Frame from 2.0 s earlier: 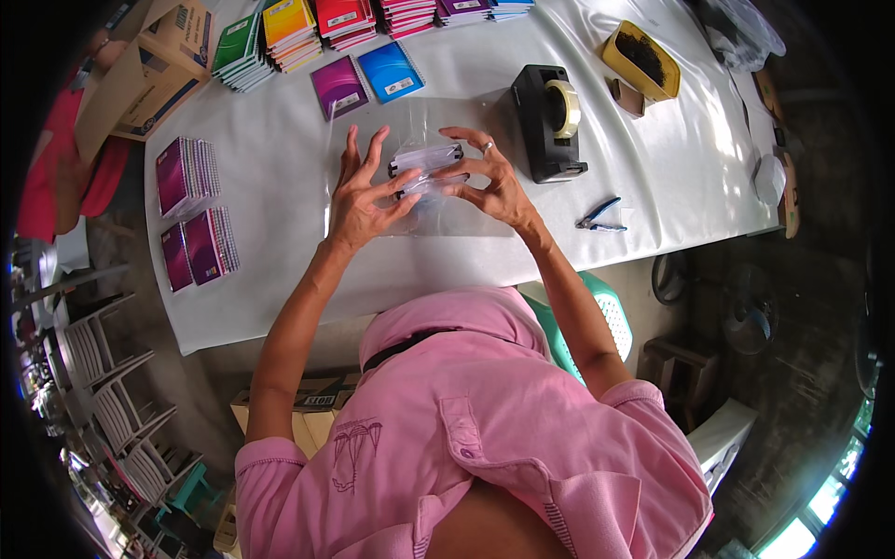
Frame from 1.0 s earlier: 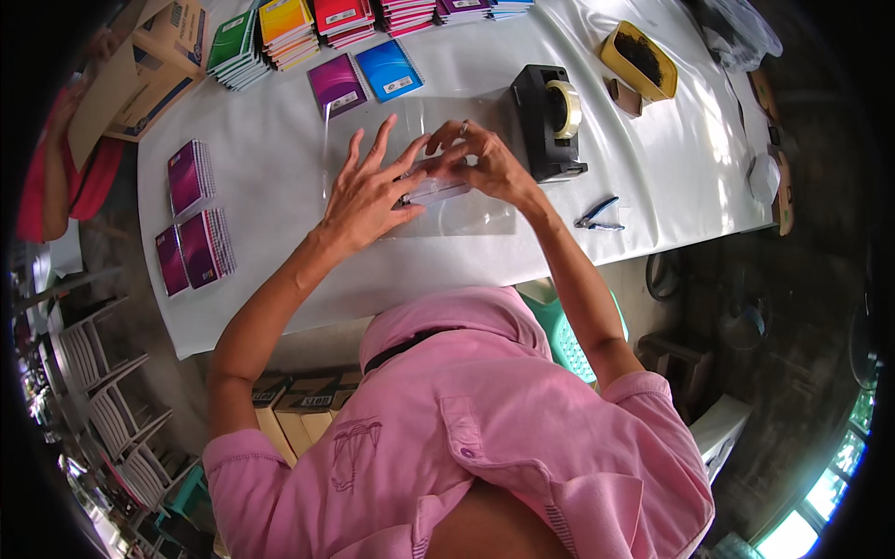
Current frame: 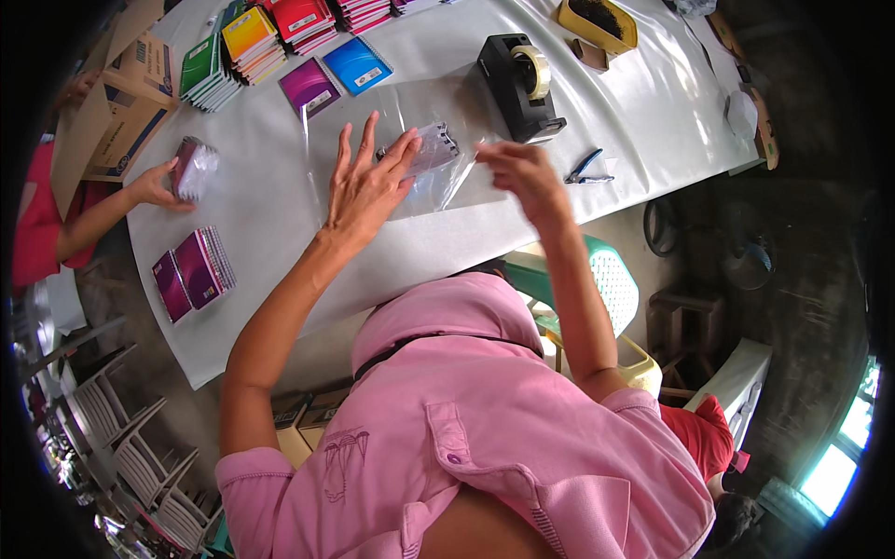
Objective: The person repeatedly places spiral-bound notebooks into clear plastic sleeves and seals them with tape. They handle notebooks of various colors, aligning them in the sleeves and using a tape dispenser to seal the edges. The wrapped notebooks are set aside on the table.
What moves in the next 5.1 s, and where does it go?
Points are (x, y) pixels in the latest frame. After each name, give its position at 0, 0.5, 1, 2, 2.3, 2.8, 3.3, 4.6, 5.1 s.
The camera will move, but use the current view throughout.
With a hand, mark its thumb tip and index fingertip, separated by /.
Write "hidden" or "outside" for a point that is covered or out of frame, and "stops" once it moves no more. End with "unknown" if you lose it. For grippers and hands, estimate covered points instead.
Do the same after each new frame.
plastic-wrapped notebook bundle with purple cover: (424, 150) (425, 149) (430, 195) hidden hidden hidden hidden hidden hidden
clear plastic wrapping sheet: hidden hidden (365, 162) (387, 152) (396, 149) (402, 150) stops
left hand: (401, 181)/(418, 139) (420, 160)/(414, 118) (363, 192)/(352, 169) (383, 210)/(359, 178) (382, 196)/(373, 167) (447, 189)/(459, 147) (459, 164)/(483, 148) (466, 171)/(474, 107) (470, 199)/(487, 172)
right hand: (480, 148)/(476, 160) (430, 173)/(435, 192) (446, 194)/(444, 201) (384, 161)/(392, 146) (448, 158)/(462, 164) (517, 138)/(563, 119) (514, 106)/(556, 101) (496, 130)/(541, 123) (510, 153)/(550, 131)

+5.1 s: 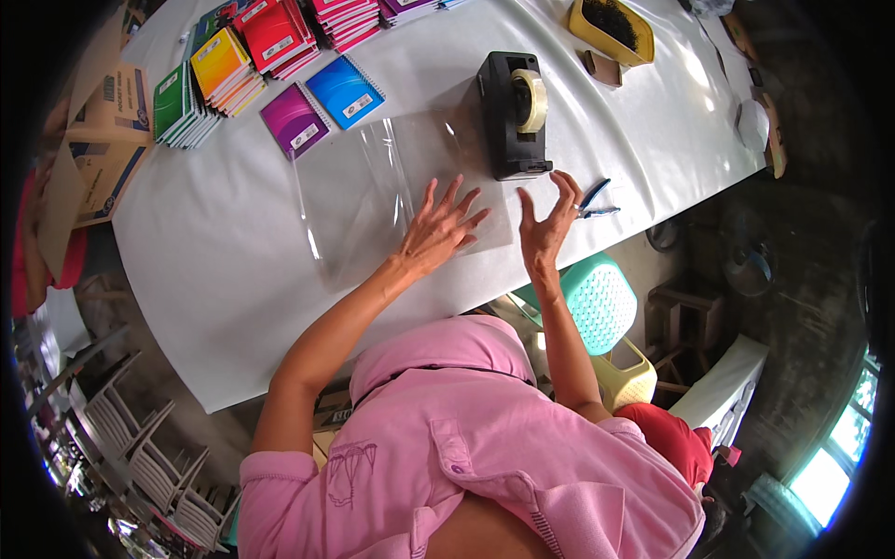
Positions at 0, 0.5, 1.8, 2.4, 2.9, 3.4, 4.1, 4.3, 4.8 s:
black tape dispenser: (515, 115) (518, 107) (514, 108) (513, 110) (495, 100) stops
stack of assorted-color spiral notebooks: hidden hidden hidden hidden hidden outside (296, 117) (294, 125) (277, 132)
left hand: (471, 239)/(489, 211) (470, 240)/(492, 200) (475, 233)/(484, 179) (475, 250)/(483, 199) (443, 210)/(442, 171) (322, 129)/(321, 115) (251, 110)/(298, 99) (231, 125)/(292, 105) (228, 132)/(261, 115)
right hand: (513, 194)/(558, 173) (508, 163)/(552, 146) (501, 167)/(543, 150) (499, 171)/(541, 152) (473, 162)/(473, 149) (431, 11)/(418, 1) outside (285, 23)/(265, 29) (293, 22)/outside

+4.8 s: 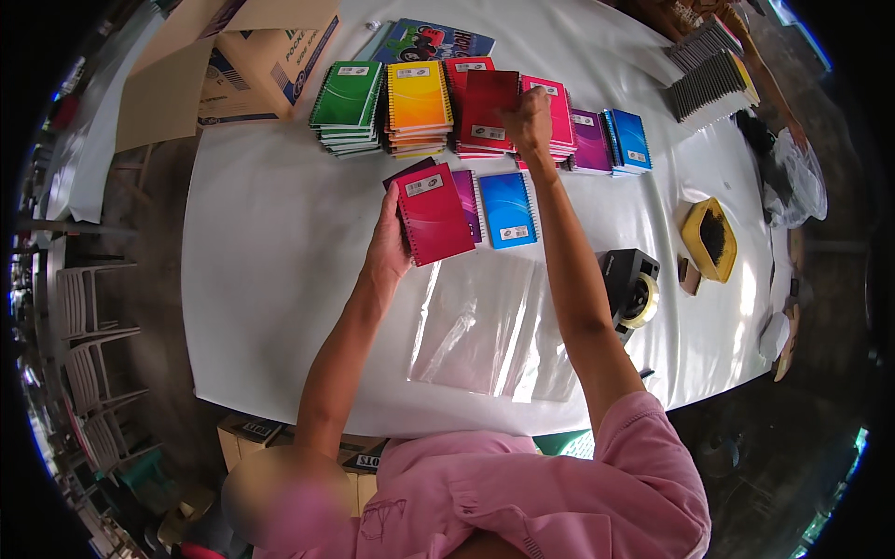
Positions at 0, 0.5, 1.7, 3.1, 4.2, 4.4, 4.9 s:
stack of assorted-color spiral notebooks: (434, 214) (388, 200) (356, 199) (430, 206) (403, 213) (375, 212) (387, 217)
left hand: (390, 182)/(421, 182) (358, 181)/(385, 173) (315, 191)/(347, 177) (393, 187)/(422, 183) (359, 206)/(383, 192) (337, 209)/(358, 197) (345, 216)/(368, 202)
right hand: (493, 109)/(527, 97) (409, 129)/(406, 105) (348, 158)/(365, 135) (490, 127)/(469, 106) (371, 130)/(373, 103) (374, 131)/(353, 118) (388, 119)/(364, 109)

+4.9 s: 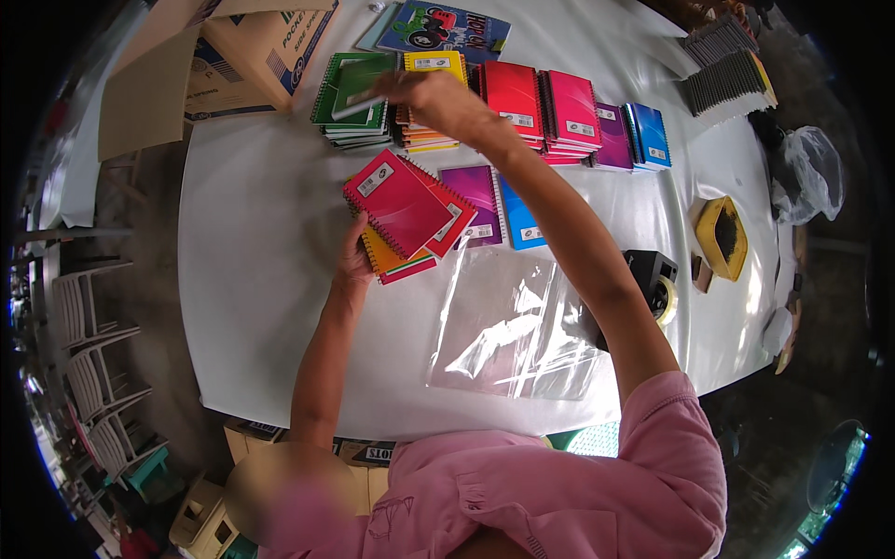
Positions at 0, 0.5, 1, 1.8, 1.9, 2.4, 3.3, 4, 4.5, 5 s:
stack of assorted-color spiral notebooks: (404, 214) (484, 214) (541, 275) (545, 319) (520, 325) (518, 320) (541, 312) (541, 310) (535, 323) (552, 342)
left hand: (359, 213)/(382, 197) (420, 204)/(452, 193) (463, 232)/(504, 225) (529, 363)/(525, 252) (512, 363)/(511, 265) (510, 350)/(509, 279) (510, 329)/(499, 276) (492, 389)/(518, 384) (465, 401)/(486, 399) (518, 364)/(552, 362)
right hand: (408, 108)/(382, 96) (631, 123)/(644, 112) (573, 241)/(535, 204) (530, 358)/(568, 292) (511, 364)/(547, 299) (502, 348)/(543, 300) (542, 341)/(570, 293) (553, 321)/(550, 303) (540, 336)/(540, 319) (571, 363)/(575, 361)

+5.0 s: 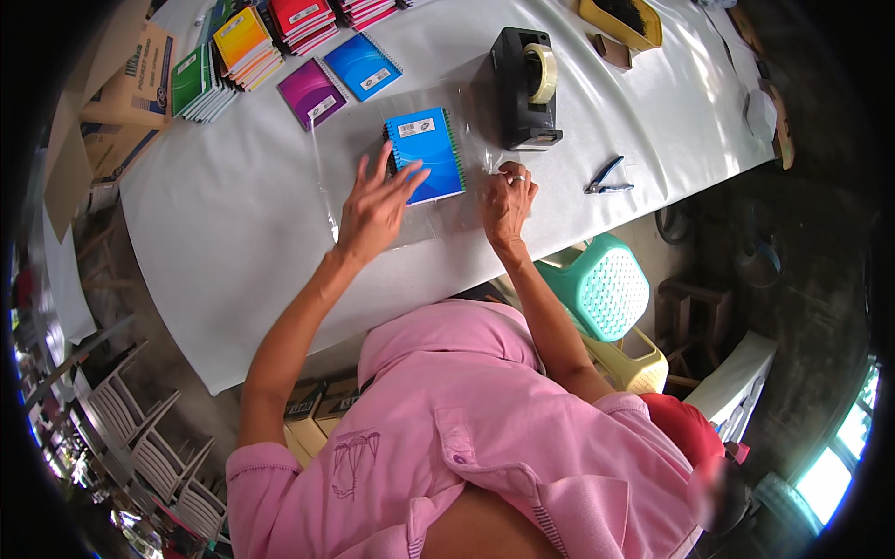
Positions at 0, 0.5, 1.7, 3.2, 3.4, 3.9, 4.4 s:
left hand: (402, 194)/(430, 173) (455, 143)/(483, 146) (416, 155)/(377, 130) (380, 124)/(419, 102) (404, 156)/(428, 149) (412, 147)/(437, 140) (416, 146)/(439, 142)
right hand: (493, 184)/(494, 179) (468, 198)/(458, 176) (454, 191)/(428, 174) (414, 187)/(421, 187) (415, 190)/(419, 186) (439, 194)/(424, 179) (445, 196)/(428, 179)

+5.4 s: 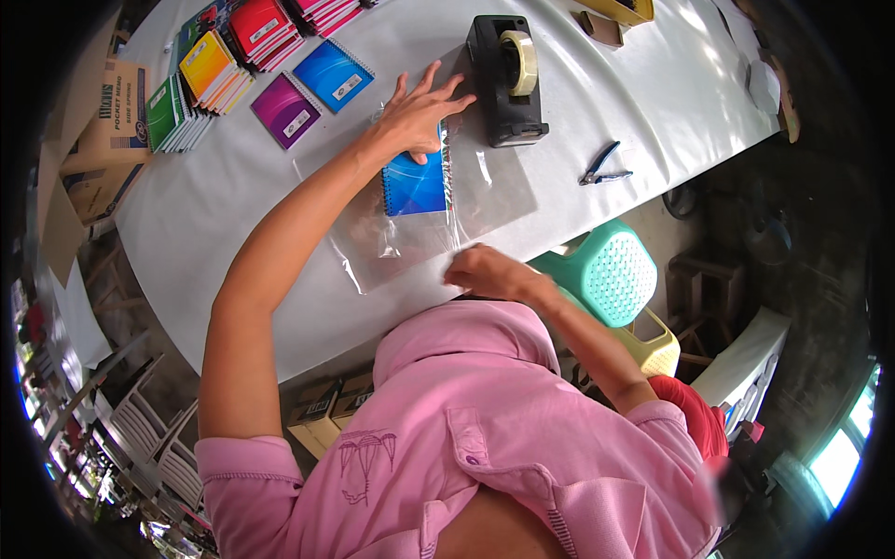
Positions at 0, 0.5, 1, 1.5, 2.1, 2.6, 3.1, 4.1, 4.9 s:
stack of assorted-color spiral notebooks: (415, 170) (412, 168) (416, 166) (420, 169) (423, 166) (414, 157) (402, 162) (396, 148) (406, 163)
clear plastic wrapping sheet: (418, 182) (414, 180) (417, 178) (422, 180) (425, 176) (414, 157) (402, 165) (396, 155) (406, 163)
left hand: (411, 150)/(467, 96) (410, 151)/(466, 89) (415, 156)/(451, 76) (422, 155)/(460, 75) (417, 137)/(391, 79) (404, 196)/(359, 136) (375, 188)/(396, 157) (384, 177)/(393, 154) (373, 188)/(404, 149)
right hand: (454, 276)/(449, 274) (535, 112)/(528, 113) (565, 167)/(573, 164) (417, 163)/(438, 168) (434, 171)/(467, 155) (423, 195)/(448, 130) (422, 198)/(430, 127) (415, 174)/(419, 155) (435, 155)/(423, 143)

